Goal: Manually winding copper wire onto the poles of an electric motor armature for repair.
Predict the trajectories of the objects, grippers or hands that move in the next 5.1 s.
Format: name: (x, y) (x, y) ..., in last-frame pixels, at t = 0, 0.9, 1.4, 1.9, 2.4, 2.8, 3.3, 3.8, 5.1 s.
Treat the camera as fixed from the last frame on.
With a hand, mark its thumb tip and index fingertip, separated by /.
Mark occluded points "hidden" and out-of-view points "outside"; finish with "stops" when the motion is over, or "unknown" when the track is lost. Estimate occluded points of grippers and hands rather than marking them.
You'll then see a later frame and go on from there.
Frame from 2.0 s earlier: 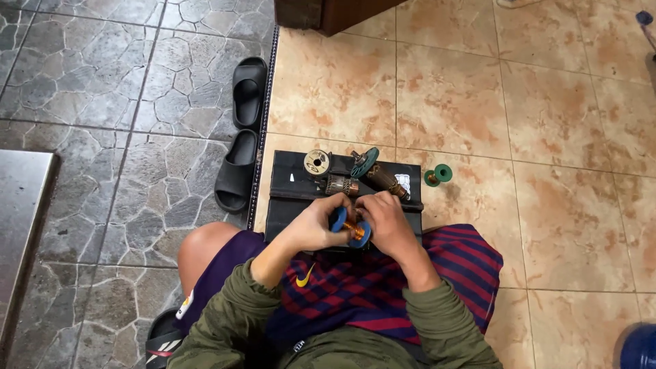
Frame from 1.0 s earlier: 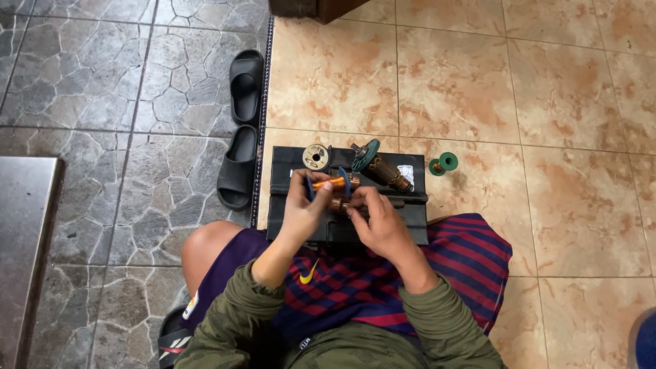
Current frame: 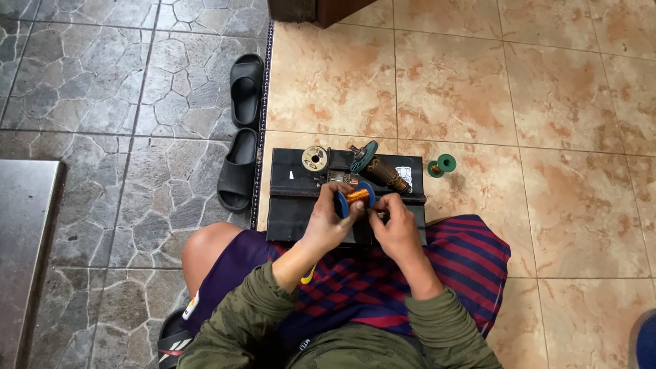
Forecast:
blue spool of copper wire: (356, 197) (346, 210) (346, 198) (340, 197) (353, 208) (349, 218) (339, 197) (345, 200) (337, 192)
left hand: (362, 204)/(345, 193) (348, 220)/(356, 205) (348, 210)/(335, 205) (342, 207)/(329, 206) (355, 217)/(340, 209) (350, 228)/(346, 210) (334, 207)/(333, 204) (349, 209)/(334, 204) (340, 202)/(329, 191)
right hand: (372, 213)/(379, 207) (361, 205)/(363, 200) (357, 215)/(359, 205) (348, 212)/(353, 208) (365, 220)/(367, 211) (363, 198)/(353, 193) (356, 202)/(356, 199) (349, 212)/(351, 211) (358, 211)/(354, 212)

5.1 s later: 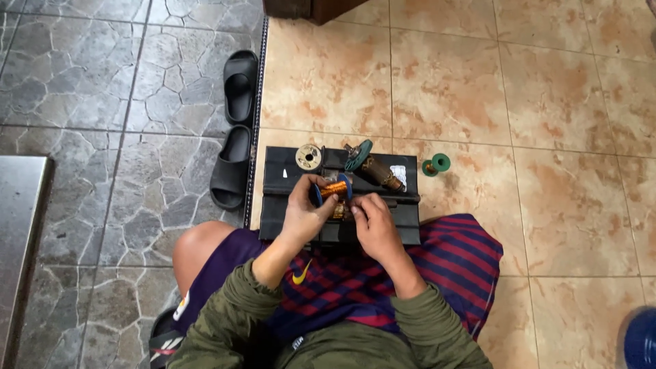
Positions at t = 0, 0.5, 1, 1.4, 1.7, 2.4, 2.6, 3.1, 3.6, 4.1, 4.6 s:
blue spool of copper wire: (333, 189) (328, 191) (344, 198) (346, 212) (338, 197) (331, 189) (339, 198) (341, 212) (336, 191) (331, 192) (339, 211)
left hand: (336, 199)/(326, 187) (331, 201)/(319, 192) (346, 206)/(333, 195) (347, 223)/(344, 202) (334, 207)/(334, 203) (334, 198)/(317, 196) (345, 208)/(326, 201) (338, 226)/(337, 210) (337, 202)/(329, 196) (338, 198)/(326, 189) (342, 227)/(339, 206)
right hand: (354, 207)/(350, 209) (345, 215)/(346, 212) (366, 208)/(363, 205) (356, 194)/(353, 190) (356, 201)/(359, 195) (353, 213)/(353, 203) (366, 206)/(360, 202) (357, 201)/(352, 197) (352, 205)/(357, 190) (362, 206)/(361, 197) (358, 196)/(358, 191)

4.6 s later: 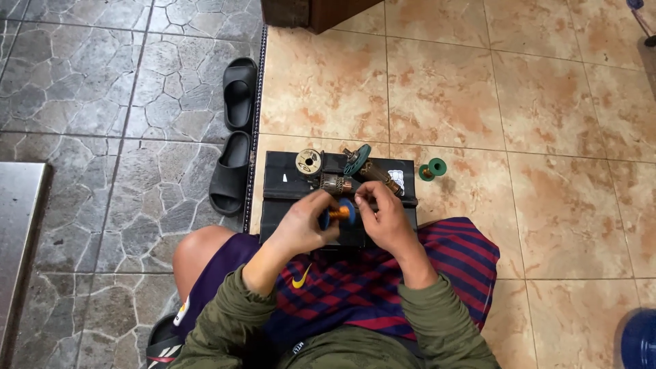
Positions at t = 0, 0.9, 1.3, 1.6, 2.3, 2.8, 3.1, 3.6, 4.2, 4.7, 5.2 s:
blue spool of copper wire: (338, 214) (349, 231) (338, 215) (332, 197) (328, 192) (332, 196) (350, 219) (335, 193) (335, 197) (350, 227) (334, 198)
left hand: (341, 230)/(338, 209) (348, 240)/(350, 225) (341, 231)/(336, 211) (334, 204)/(328, 197) (333, 199)/(322, 192) (337, 200)/(326, 193) (349, 230)/(351, 209) (339, 202)/(331, 188) (337, 205)/(330, 193) (350, 241)/(351, 214) (339, 207)/(330, 194)
right hand: (357, 199)/(357, 195) (362, 206)/(358, 200) (353, 201)/(349, 197) (352, 203)/(351, 203) (348, 215)/(347, 211) (356, 210)/(353, 211) (365, 203)/(361, 202) (347, 216)/(351, 204) (356, 216)/(359, 208) (369, 200)/(369, 196) (348, 212)/(355, 205)

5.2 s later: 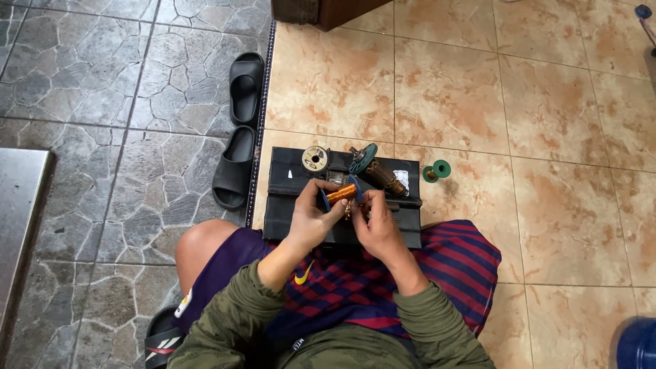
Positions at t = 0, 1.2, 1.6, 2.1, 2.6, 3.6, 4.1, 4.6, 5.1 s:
blue spool of copper wire: (340, 194) (342, 195) (338, 193) (354, 235) (346, 201) (342, 201) (344, 212) (340, 206) (315, 191)
left hand: (345, 203)/(337, 190) (347, 201)/(340, 192) (342, 198)/(332, 191) (353, 244)/(359, 224) (346, 205)/(340, 190) (345, 211)/(352, 197) (350, 213)/(339, 216) (348, 210)/(331, 206) (323, 189)/(303, 189)
right hand: (354, 208)/(361, 202) (361, 208)/(367, 201) (350, 210)/(357, 203) (374, 207)/(383, 197) (357, 212)/(365, 201) (354, 219)/(362, 193) (350, 223)/(354, 202) (363, 213)/(361, 208) (351, 213)/(346, 213)

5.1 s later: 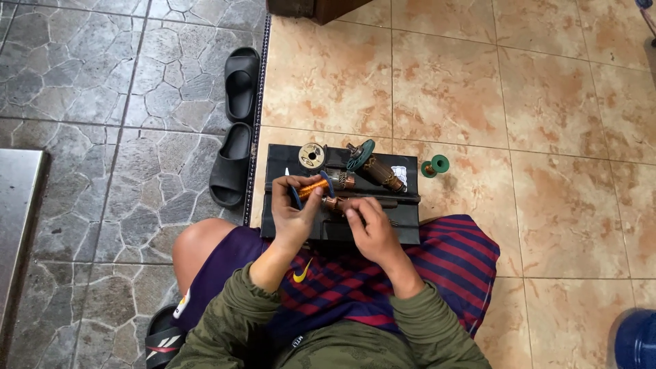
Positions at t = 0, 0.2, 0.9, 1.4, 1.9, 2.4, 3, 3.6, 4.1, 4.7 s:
right hand: (348, 211)/(343, 212) (357, 221)/(359, 219) (361, 203)/(375, 213) (374, 206)/(377, 202) (375, 210)/(372, 199) (355, 217)/(359, 201) (360, 214)/(366, 192) (359, 213)/(373, 185) (363, 207)/(378, 185) (369, 204)/(384, 184)

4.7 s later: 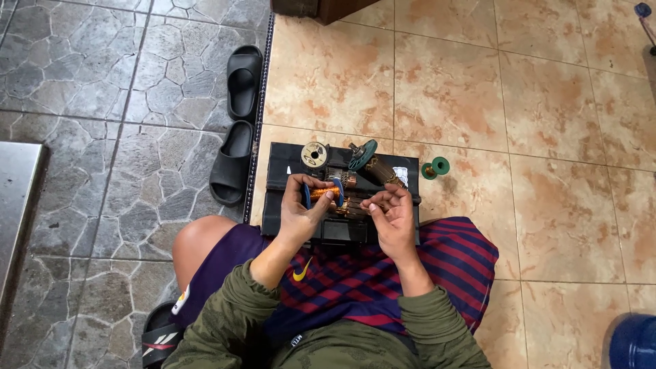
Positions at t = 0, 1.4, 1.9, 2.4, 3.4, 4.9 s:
right hand: (372, 205)/(388, 185) (365, 197)/(360, 196) (372, 202)/(394, 178) (360, 203)/(359, 202) (393, 193)/(385, 193) (381, 194)/(378, 193)

